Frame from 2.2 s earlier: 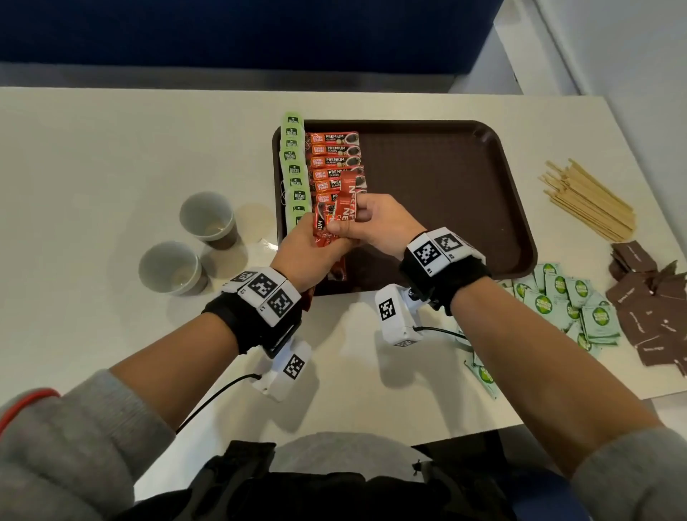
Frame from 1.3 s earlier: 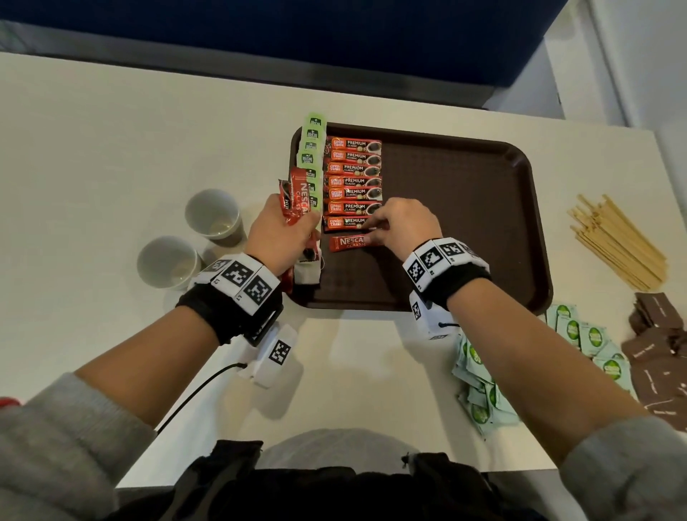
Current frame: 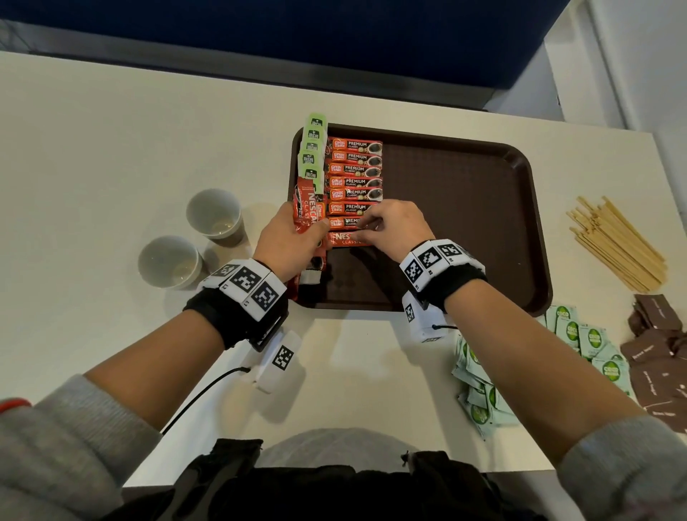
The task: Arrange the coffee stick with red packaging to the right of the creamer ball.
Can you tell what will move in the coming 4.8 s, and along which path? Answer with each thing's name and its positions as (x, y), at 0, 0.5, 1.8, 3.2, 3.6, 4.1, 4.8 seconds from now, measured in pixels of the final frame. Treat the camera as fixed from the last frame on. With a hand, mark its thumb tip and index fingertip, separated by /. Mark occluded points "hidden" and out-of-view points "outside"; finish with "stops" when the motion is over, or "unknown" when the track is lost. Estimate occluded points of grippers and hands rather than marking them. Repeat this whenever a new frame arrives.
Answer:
red Premium coffee stick: hidden (334, 236) (355, 259) stops
red Nescafe coffee stick: (308, 204) (317, 209) (319, 214) (329, 223) (339, 230) (354, 239) (351, 250)
red Premium coffee stick: (297, 207) hidden (299, 212) (306, 214) (313, 220) (318, 211) (303, 220)
left hand: (328, 213)/(316, 203) (335, 218)/(329, 206) (326, 226)/(314, 218) (339, 234)/(325, 219) (351, 245)/(335, 228) (348, 225)/(339, 226) (327, 226)/(326, 235)
right hand: (350, 235)/(357, 227) (326, 211)/(335, 216) (367, 254)/(363, 246) (351, 230)/(355, 216) (339, 230)/(344, 220) (350, 240)/(347, 232) (361, 253)/(355, 245)

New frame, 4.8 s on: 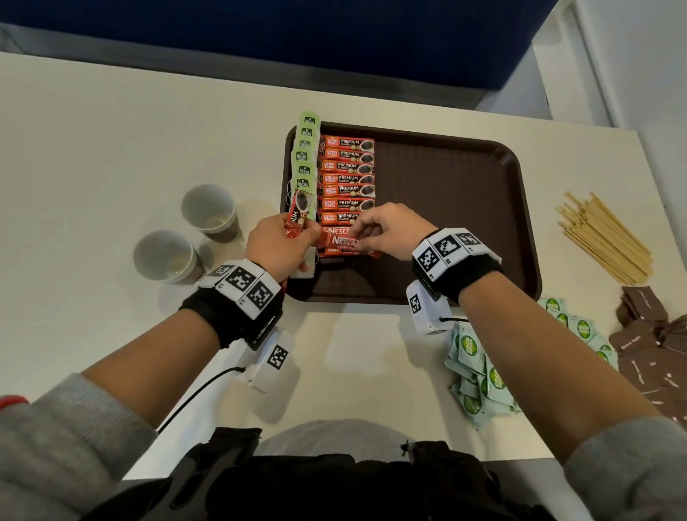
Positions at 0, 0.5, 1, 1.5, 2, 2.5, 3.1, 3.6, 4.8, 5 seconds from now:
red Nescafe coffee stick: (343, 243) (343, 262) (343, 260) (346, 260) (350, 263) stops
red Premium coffee stick: (296, 214) (294, 212) (295, 211) (302, 217) (326, 236) (349, 262) (349, 276) (352, 283) stops
left hand: (320, 220)/(318, 228) (317, 216)/(316, 224) (318, 217)/(314, 221) (321, 224)/(319, 227) (340, 250)/(337, 246) (338, 256)/(337, 250) (328, 245)/(326, 241) (333, 259)/(334, 245) (353, 279)/(323, 204) (357, 280)/(332, 206)
right hand: (354, 247)/(347, 239) (354, 263)/(349, 253) (355, 268)/(347, 256) (343, 255)/(343, 243) (332, 239)/(329, 227) (356, 261)/(350, 252) (362, 279)/(363, 266) (356, 279)/(350, 266) (324, 250)/(333, 256) (326, 257)/(329, 255)

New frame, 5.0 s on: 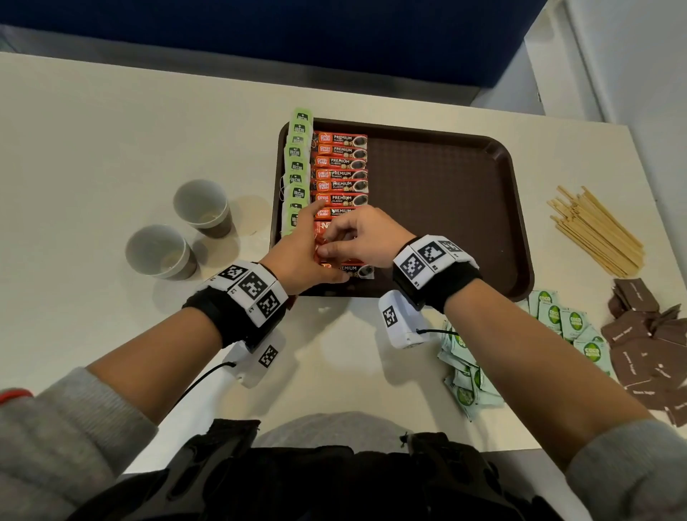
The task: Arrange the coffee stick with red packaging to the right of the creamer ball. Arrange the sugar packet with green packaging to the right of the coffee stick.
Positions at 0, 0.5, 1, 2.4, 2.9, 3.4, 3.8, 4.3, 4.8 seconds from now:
red Premium coffee stick: (324, 247) (342, 231) (340, 248) (352, 268) stops
bunch of green sugar packets: hidden hidden hidden hidden (487, 336) (499, 339) (492, 337) (501, 319) (485, 276)
green sugar packet: hidden hidden hidden hidden hidden hidden hidden (511, 320) (505, 265)
left hand: (350, 273)/(324, 200) (316, 220)/(324, 245) (320, 247)/(325, 235) (346, 264)/(350, 244) (463, 341)/(457, 308) (489, 369)/(468, 308) (485, 352)/(473, 305) (491, 330)/(484, 287) (482, 263)/(466, 250)
right hand: (319, 251)/(321, 248) (357, 235)/(361, 224) (358, 253)/(351, 233) (369, 262)/(368, 251) (497, 298)/(517, 269) (492, 388)/(487, 306) (490, 375)/(488, 312) (496, 333)/(503, 305) (476, 282)/(490, 264)

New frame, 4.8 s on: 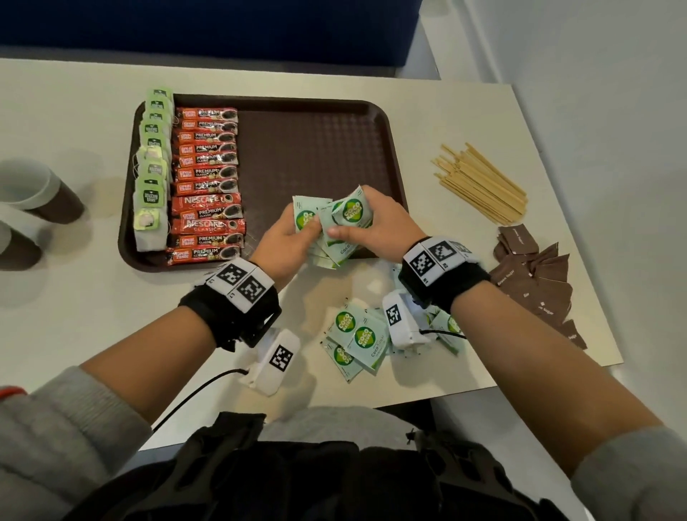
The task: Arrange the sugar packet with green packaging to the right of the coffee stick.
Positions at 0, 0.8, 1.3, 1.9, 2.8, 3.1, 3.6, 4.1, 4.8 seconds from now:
bunch of green sugar packets: (331, 226) (223, 159) (202, 135) (203, 122) (212, 127) (215, 128) (211, 134) stops
green sugar packet: (350, 212) (244, 139) (257, 108) (258, 119) (250, 111) (244, 100) stops
green sugar packet: hidden hidden (207, 120) (206, 106) (215, 110) (224, 112) (259, 119) (262, 126) (259, 127)
green sugar packet: hidden hidden (222, 151) (221, 138) (230, 141) (235, 141) (228, 139) stops
green sugar packet: hidden hidden (186, 127) (185, 115) (193, 121) (199, 122) stops
left hand: (329, 213)/(324, 206) (229, 144)/(212, 129) (213, 125)/(192, 113) (214, 113)/(193, 102) (222, 114)/(203, 109) (233, 115)/(211, 113) (219, 122)/(201, 117) stops
right hand: (327, 233)/(344, 215) (246, 143)/(252, 145) (268, 110)/(272, 118) (258, 123)/(277, 113) (250, 104)/(261, 118) (235, 121)/(247, 119) (268, 121)/(274, 120) (268, 129)/(281, 117) (267, 130)/(281, 119)

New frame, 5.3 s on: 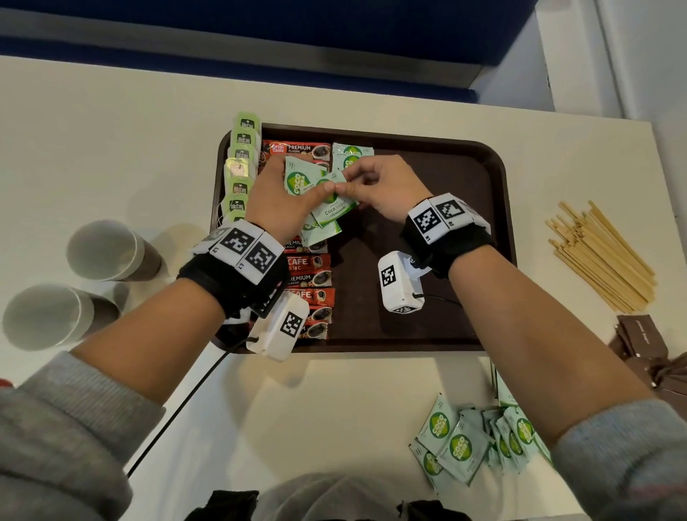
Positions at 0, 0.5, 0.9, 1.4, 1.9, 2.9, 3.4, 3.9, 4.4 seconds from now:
bunch of green sugar packets: (316, 198) (302, 199) (302, 200) (303, 200) (303, 201) (315, 216) (305, 217) stops
green sugar packet: (333, 198) (362, 176) (357, 183) (353, 183) (353, 181) hidden hidden (352, 170) (352, 170)
green sugar packet: (301, 182) (292, 186) (292, 186) (293, 186) (294, 186) (337, 188) (358, 175) (356, 190) (354, 192)
left hand: (331, 179)/(305, 160) (313, 175)/(296, 164) (313, 175)/(295, 165) (313, 175)/(296, 165) (312, 177)/(295, 166) (342, 195)/(318, 172) (319, 186)/(308, 177) stops
right hand: (334, 188)/(340, 184) (364, 174)/(374, 159) (364, 175)/(370, 161) (360, 175)/(370, 161) (359, 173)/(370, 160) (331, 178)/(336, 175) (365, 162)/(364, 164) (364, 186)/(371, 176) (363, 186)/(377, 170)

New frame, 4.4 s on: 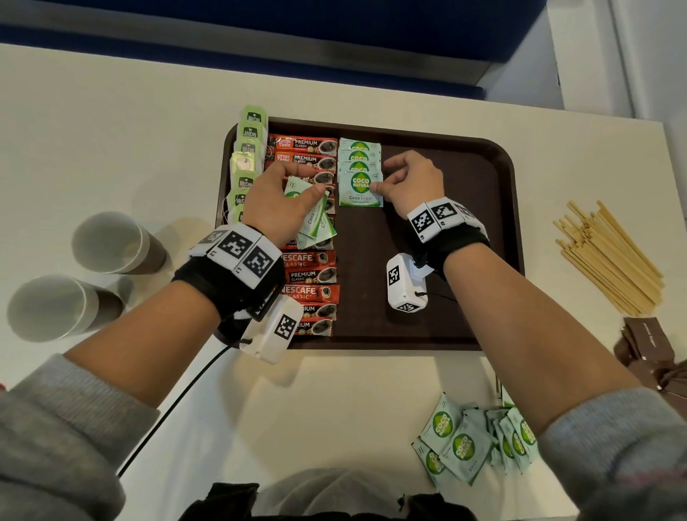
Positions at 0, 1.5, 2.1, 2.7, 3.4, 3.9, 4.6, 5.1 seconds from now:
green sugar packet: (303, 199) (345, 183) (361, 197) (360, 198) hidden hidden (360, 190) (360, 190)
green sugar packet: hidden hidden hidden hidden (343, 225) (360, 202) (362, 215) (361, 215)
left hand: (322, 181)/(312, 172) (334, 189)/(324, 179) (323, 191)/(315, 174) (323, 200)/(316, 172) (358, 216)/(328, 173) (345, 205)/(335, 178) (359, 240)/(351, 202) (357, 235)/(353, 202)
right hand: (370, 182)/(384, 166) (353, 181)/(355, 175) (368, 196)/(379, 181) (366, 199)/(380, 181) (335, 205)/(338, 198) (369, 203)/(374, 197) (369, 215)/(381, 197) (372, 211)/(386, 195)

